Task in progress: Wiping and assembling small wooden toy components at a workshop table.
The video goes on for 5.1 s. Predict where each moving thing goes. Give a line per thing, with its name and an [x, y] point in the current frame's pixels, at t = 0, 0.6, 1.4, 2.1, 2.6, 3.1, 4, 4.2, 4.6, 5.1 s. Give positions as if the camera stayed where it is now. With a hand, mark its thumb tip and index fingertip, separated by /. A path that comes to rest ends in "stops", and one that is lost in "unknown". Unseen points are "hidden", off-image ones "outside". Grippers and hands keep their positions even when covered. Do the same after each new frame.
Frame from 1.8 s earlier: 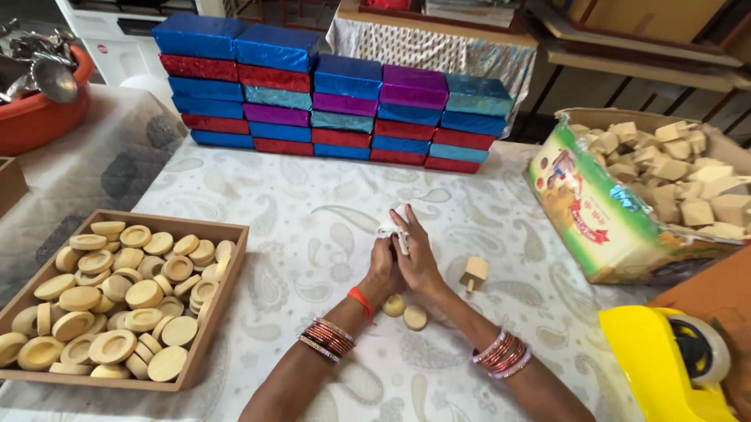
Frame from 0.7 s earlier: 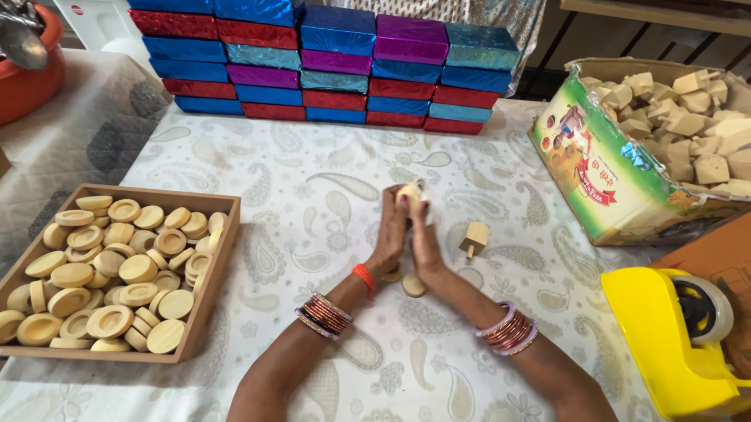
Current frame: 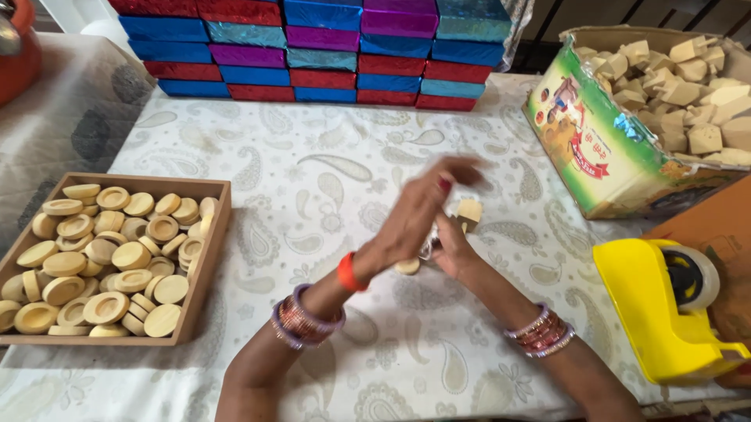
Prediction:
wooden spinning top: [405, 201] [416, 239] [419, 247] [422, 240] [426, 236] [417, 223] [441, 220] [415, 207] [418, 211] [423, 216]
small white cloth: [431, 243] [423, 258] [426, 264] [428, 257] [432, 254] [432, 232] [454, 211] [423, 215] [415, 212] [457, 196]
left hand: [442, 176]/[481, 167] [420, 258]/[457, 250] [338, 351]/[365, 337] [428, 272]/[451, 256] [461, 274]/[481, 245] [422, 227]/[414, 210] [446, 226]/[443, 219] [423, 212]/[421, 204] [416, 204]/[421, 201] [431, 210]/[430, 205]
right hand: [437, 195]/[423, 200] [438, 221]/[410, 224] [440, 227]/[410, 231] [444, 221]/[413, 224] [448, 219]/[418, 223] [448, 224]/[429, 220] [457, 202]/[451, 177] [425, 215]/[425, 184] [417, 212]/[416, 181] [477, 180]/[475, 179]

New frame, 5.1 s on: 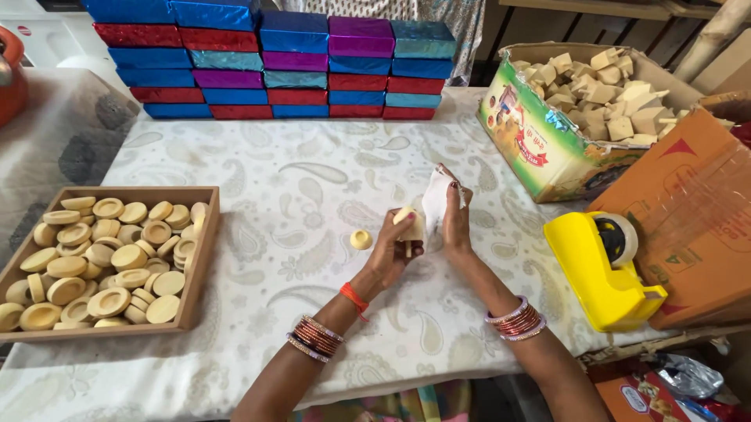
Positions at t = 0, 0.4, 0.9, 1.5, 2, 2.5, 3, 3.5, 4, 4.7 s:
wooden spinning top: [407, 225] [374, 212] [373, 213] hidden hidden hidden hidden [399, 217] [400, 215] [390, 208]
small white cloth: [437, 204] [393, 216] [388, 219] [402, 219] [392, 215] [391, 218] [389, 226] [407, 209] [405, 207] [384, 213]
left hand: [415, 219]/[413, 214] [380, 211]/[379, 203] [379, 213]/[379, 203] [408, 225]/[393, 202] [401, 226]/[377, 198] [393, 224]/[376, 193] [396, 227]/[379, 194] [408, 224]/[388, 204] [411, 226]/[401, 206] [391, 218]/[387, 201]
right hand: [454, 188]/[451, 187] [402, 226]/[393, 202] [397, 230]/[393, 202] [401, 219]/[393, 194] [397, 221]/[395, 194] [393, 229]/[389, 199] [395, 234]/[390, 203] [412, 218]/[412, 189] [417, 214]/[413, 196] [394, 226]/[386, 198]

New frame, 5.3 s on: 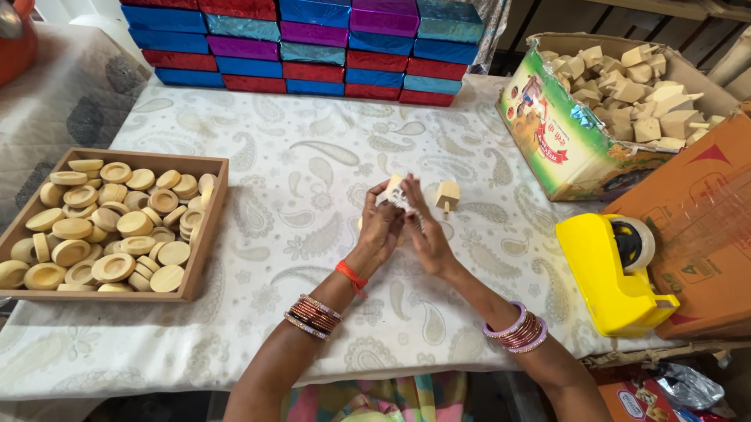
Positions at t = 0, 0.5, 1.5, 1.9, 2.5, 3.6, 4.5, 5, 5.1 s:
wooden spinning top: [394, 186] [415, 201] [397, 193] [409, 198] [400, 196] [424, 211] [418, 202] [415, 198] [416, 195]
small white cloth: [395, 199] [452, 184] [420, 208] [429, 208] [420, 214] [424, 188] [420, 195] [425, 183] [429, 185]
left hand: [396, 205]/[385, 185] [402, 196]/[408, 196] [407, 200]/[393, 186] [420, 209]/[408, 188] [412, 204]/[399, 184] [424, 216]/[418, 203] [409, 210]/[406, 200] [419, 206]/[411, 191] [421, 204]/[414, 187]
right hand: [401, 217]/[402, 182] [488, 176]/[463, 168] [424, 219]/[411, 223] [443, 210]/[422, 205] [432, 215]/[416, 203] [442, 195]/[422, 196] [420, 210]/[413, 179] [444, 195]/[420, 198] [435, 205]/[417, 204]

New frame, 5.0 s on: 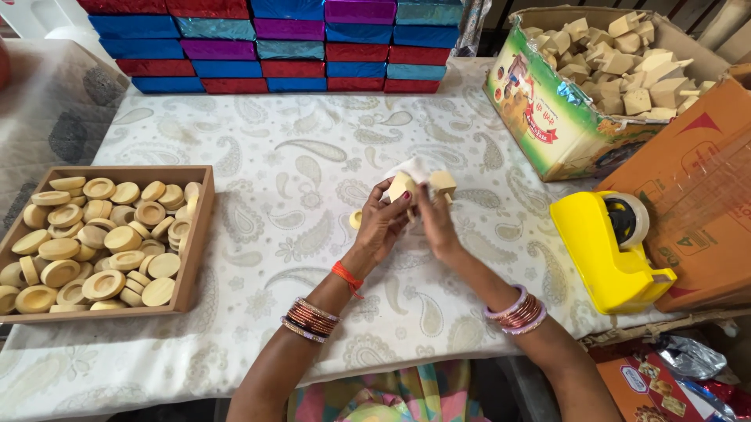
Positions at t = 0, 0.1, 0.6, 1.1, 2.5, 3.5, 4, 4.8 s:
wooden spinning top: [401, 188] [402, 185] [419, 190] [418, 193] [397, 178] [389, 175] [385, 174] [389, 181]
small white cloth: [412, 172] [415, 173] [421, 167] [423, 163] [411, 179] [392, 189] [392, 192] [405, 184]
left hand: [406, 196]/[397, 181] [407, 194]/[400, 176] [416, 201]/[410, 182] [410, 199]/[414, 187] [387, 182]/[383, 171] [378, 191]/[383, 179] [375, 185]/[378, 177] [390, 190]/[391, 171]
right hand: [431, 183]/[408, 188] [422, 194]/[405, 194] [442, 181]/[423, 180] [449, 177]/[424, 168] [417, 200]/[411, 174] [404, 207]/[402, 165] [401, 211]/[396, 171] [421, 191]/[419, 155]

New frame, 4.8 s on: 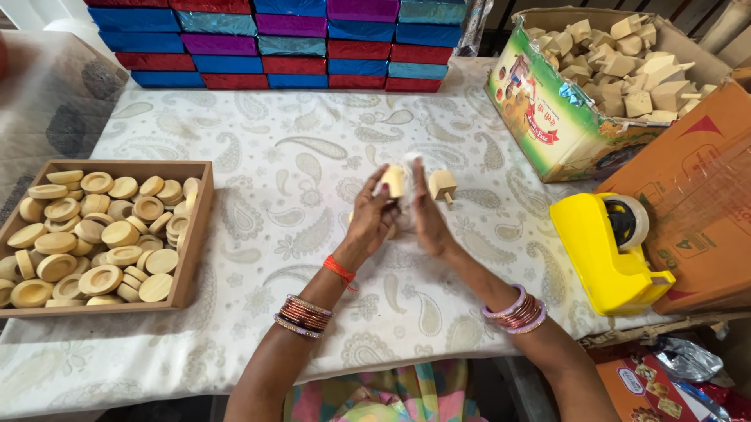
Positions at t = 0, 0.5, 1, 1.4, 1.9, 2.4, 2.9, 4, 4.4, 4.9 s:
wooden spinning top: [393, 181] [410, 195] [412, 194] [396, 186] [391, 180] [386, 174] [387, 177] [410, 184] [400, 182] [406, 191]
small white cloth: [410, 184] [418, 177] [420, 173] [406, 186] [404, 189] [393, 197] [392, 196] [437, 174] [420, 187] [420, 187]
left hand: [394, 190]/[395, 171] [416, 205]/[413, 176] [411, 204]/[409, 184] [390, 201]/[392, 174] [388, 191]/[388, 173] [378, 181]/[380, 170] [379, 186]/[381, 175] [397, 186]/[408, 185] [404, 195]/[394, 170] [412, 204]/[401, 181]
right hand: [426, 191]/[424, 155] [446, 189]/[431, 157] [438, 186]/[429, 154] [416, 201]/[413, 160] [409, 209]/[406, 164] [399, 219]/[396, 171] [402, 217]/[396, 170] [433, 178]/[428, 176] [429, 196]/[424, 188] [427, 192]/[426, 163]

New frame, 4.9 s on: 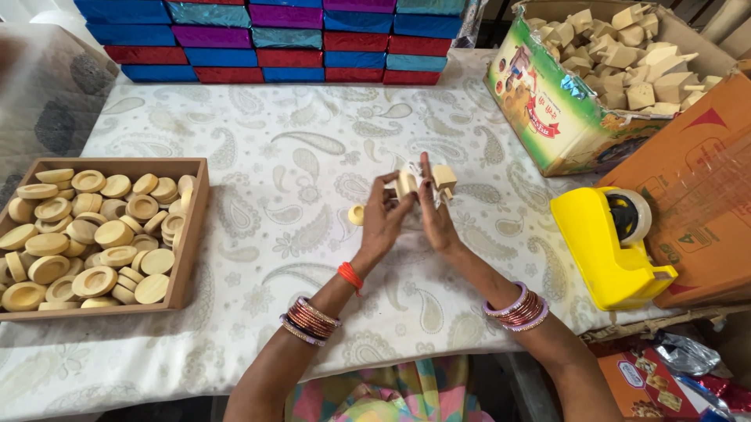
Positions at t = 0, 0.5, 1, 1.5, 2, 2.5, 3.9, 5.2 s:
wooden spinning top: [406, 183] [413, 190] [408, 189] [408, 182] [402, 179] [405, 181] [430, 200] [418, 191]
small white cloth: [420, 179] [430, 183] [427, 181] [429, 178] [420, 192] [420, 197] [438, 196] [433, 185]
left hand: [412, 196]/[400, 173] [422, 208]/[408, 182] [416, 206]/[404, 179] [402, 195]/[399, 176] [403, 194]/[387, 171] [405, 195]/[390, 173] [426, 216]/[425, 184] [423, 212]/[418, 174]
right hand: [428, 184]/[426, 154] [430, 178]/[432, 151] [427, 182]/[425, 153] [460, 157]/[435, 145] [430, 183]/[418, 176] [446, 176]/[412, 167] [464, 165]/[426, 154] [449, 167]/[420, 158]

